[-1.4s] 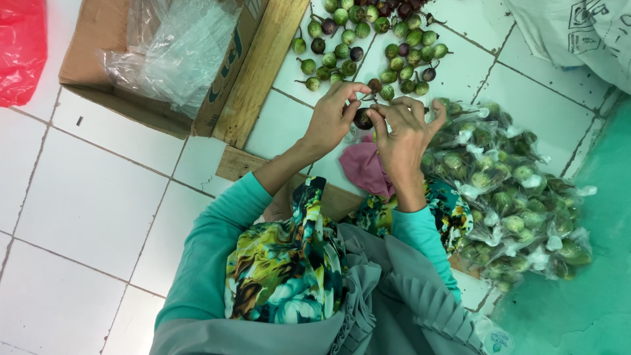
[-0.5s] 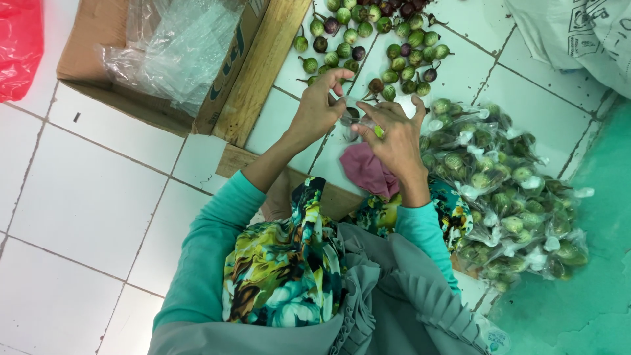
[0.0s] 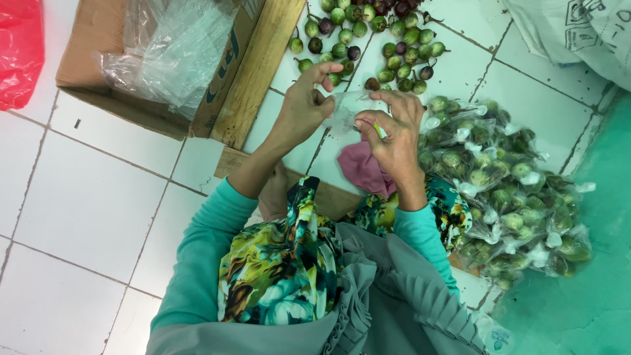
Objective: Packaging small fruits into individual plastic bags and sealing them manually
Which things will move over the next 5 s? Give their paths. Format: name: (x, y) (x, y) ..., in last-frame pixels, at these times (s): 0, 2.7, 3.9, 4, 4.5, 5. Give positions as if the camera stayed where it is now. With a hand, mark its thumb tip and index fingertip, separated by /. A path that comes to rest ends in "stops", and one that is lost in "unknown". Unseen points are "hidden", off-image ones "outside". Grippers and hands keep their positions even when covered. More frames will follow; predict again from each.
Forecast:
pink and yellow cloth: (364, 167) (387, 141) (369, 146) (370, 144) (396, 148) (385, 154)
clear plastic bag: (349, 110) (279, 40) stops
small green fruit: hidden hidden hidden hidden (347, 141) (345, 127)
right hand: (357, 120)/(358, 114) (397, 135)/(387, 116) (370, 132)/(372, 132) (372, 130)/(373, 132) (399, 132)/(406, 138) (357, 115)/(353, 119)

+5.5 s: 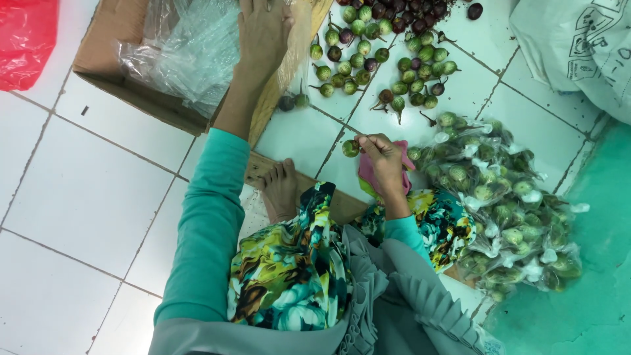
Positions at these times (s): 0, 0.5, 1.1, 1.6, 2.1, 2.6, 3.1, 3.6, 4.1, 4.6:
clear plastic bag: (293, 57) (342, 118) (350, 118) (362, 115) (356, 132) (377, 168) (377, 171) (365, 176) (366, 174) (362, 170)
small green fruit: (350, 148) (384, 136) (353, 110) hidden hidden hidden hidden hidden hidden hidden
left hand: (294, 22)/(289, 16) (347, 134)/(341, 132) (353, 122)/(348, 121) (362, 124)/(357, 122) (365, 166)/(359, 125) (367, 192)/(357, 202) (365, 193)/(352, 205) (365, 186)/(353, 202) (365, 181)/(358, 188) (365, 178)/(358, 178)
right hand: (362, 140)/(360, 144) (401, 131)/(398, 140) (356, 106)/(359, 104) (358, 134)/(368, 123) (354, 144)/(362, 142) (396, 167)/(407, 144) (413, 169)/(425, 155) (393, 158)/(394, 156) (394, 155)/(394, 162) (372, 158)/(373, 164)

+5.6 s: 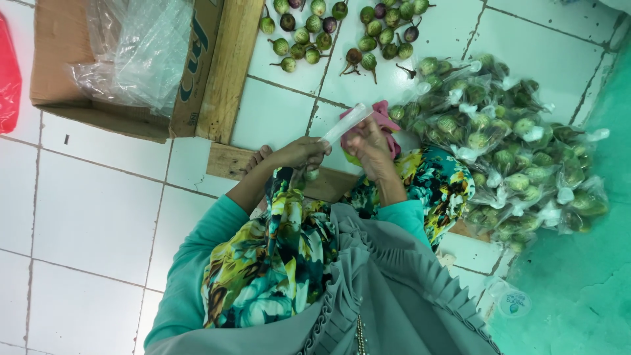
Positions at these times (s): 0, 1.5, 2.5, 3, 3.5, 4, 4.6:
clear plastic bag: (331, 138) (320, 152) (329, 140) (329, 140) (329, 143) (326, 144) (338, 142)
left hand: (328, 145)/(328, 158) (323, 145)/(318, 157) (332, 128)/(334, 124) (336, 139)/(331, 133) (330, 134)/(327, 133) (326, 136)/(327, 131) (323, 149)/(341, 129)
right hand: (352, 135)/(357, 111) (326, 151)/(322, 133) (335, 134)/(333, 131) (335, 136)/(331, 132) (331, 141)/(334, 120) (329, 138)/(332, 118) (343, 129)/(340, 124)

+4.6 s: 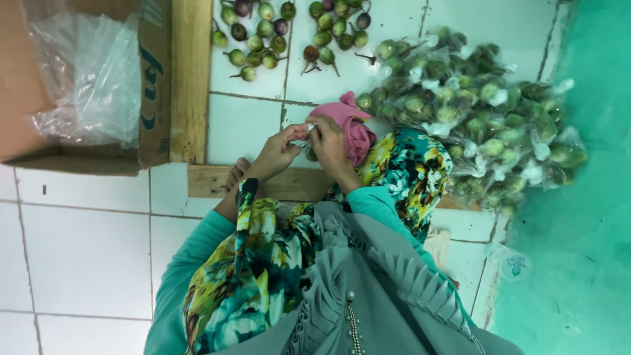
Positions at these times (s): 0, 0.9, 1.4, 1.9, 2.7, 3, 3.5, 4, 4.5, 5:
pink and yellow cloth: (346, 128) (346, 128) (346, 128) (335, 136) (344, 139) stops
clear plastic bag: (310, 140) (481, 123) (449, 128) hidden hidden hidden hidden hidden hidden hidden
clear plastic bag: hidden hidden hidden hidden hidden (90, 52) (23, 41) outside (194, 129) (228, 133)
left hand: (296, 150)/(309, 126) (458, 121)/(483, 122) (416, 135)/(433, 131) (325, 137)/(328, 121) (143, 55)/(139, 45) (137, 59)/(121, 52) (116, 61)/(110, 62) (110, 70)/(87, 66) (273, 150)/(268, 153) (267, 157)/(256, 162)
right hand: (312, 126)/(308, 121) (496, 125)/(491, 112) (467, 130)/(456, 119) (339, 140)/(332, 121) (213, 47)/(198, 47) (111, 36)/(100, 37) (121, 27)/(119, 28) (134, 33)/(143, 25) (262, 140)/(273, 140) (307, 142)/(305, 127)

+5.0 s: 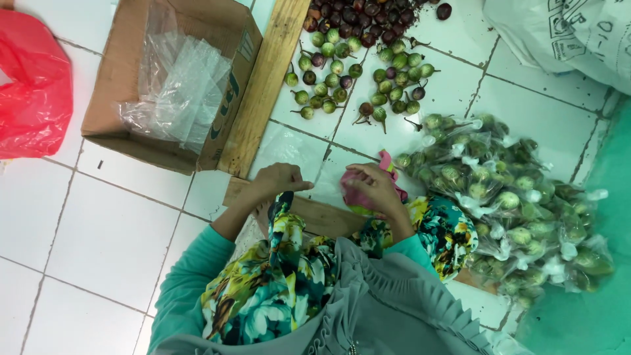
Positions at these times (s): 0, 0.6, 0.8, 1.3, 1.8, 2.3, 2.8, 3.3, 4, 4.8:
pink and yellow cloth: (369, 185) (370, 179) (388, 172) (365, 166) (373, 172) (392, 174) (368, 185) (379, 175) stops
clear plastic bag: (294, 158) (302, 158) (302, 158) (302, 158) (302, 158) (302, 158) (302, 158) (302, 158) (302, 158) (332, 169)
small green fruit: (302, 98) (301, 97) (317, 115) (329, 131) (342, 148) (355, 164) (347, 161) (339, 159) (368, 166) (335, 171)
left hand: (308, 184)/(296, 186) (303, 101)/(302, 91) (318, 116)/(318, 106) (363, 165)/(366, 155) (358, 165)/(366, 155) (355, 158)/(359, 158) (353, 160)/(360, 160) (337, 145)/(340, 158) (335, 177)/(332, 175) (325, 173)/(323, 174)
right hand: (346, 180)/(347, 166) (376, 173)/(366, 160) (398, 169)/(394, 148) (373, 170)/(367, 155) (378, 173)/(382, 152) (399, 162)/(391, 162) (371, 168)/(375, 162) (366, 168)/(375, 149) (375, 162)/(378, 169) (350, 183)/(345, 168)

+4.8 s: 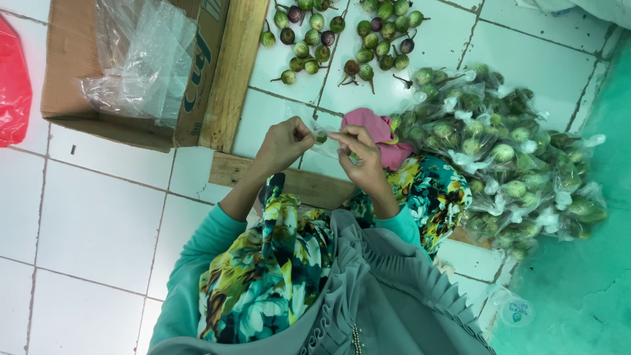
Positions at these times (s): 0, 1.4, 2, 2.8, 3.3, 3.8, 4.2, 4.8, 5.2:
pink and yellow cloth: (375, 136) (378, 127) (367, 113) (371, 147) (380, 133) (365, 144) (356, 151) stops
clear plastic bag: (315, 132) (336, 97) (336, 97) (336, 97) (336, 97) (336, 97) (336, 97) (355, 84) (351, 96)
small green fruit: (320, 136) (305, 124) (305, 124) (305, 124) (305, 124) hidden hidden hidden hidden
small green fruit: (312, 66) (315, 52) hidden hidden (346, 139) (328, 120) (357, 118) (394, 106) (383, 91)
left hand: (310, 138)/(308, 140) (317, 50)/(326, 40) (365, 116)/(368, 105) (357, 132)/(353, 104) (348, 128)/(344, 117) (328, 108)/(324, 104) (358, 102)/(354, 97) (354, 76)/(360, 66) (357, 99)/(354, 94)
right hand: (338, 147)/(331, 131) (391, 128)/(395, 109) (362, 127)/(386, 99) (380, 122)/(379, 129) (397, 114)/(386, 110) (374, 125)/(374, 128) (370, 118)/(368, 115) (408, 108)/(404, 107) (398, 101)/(398, 91)

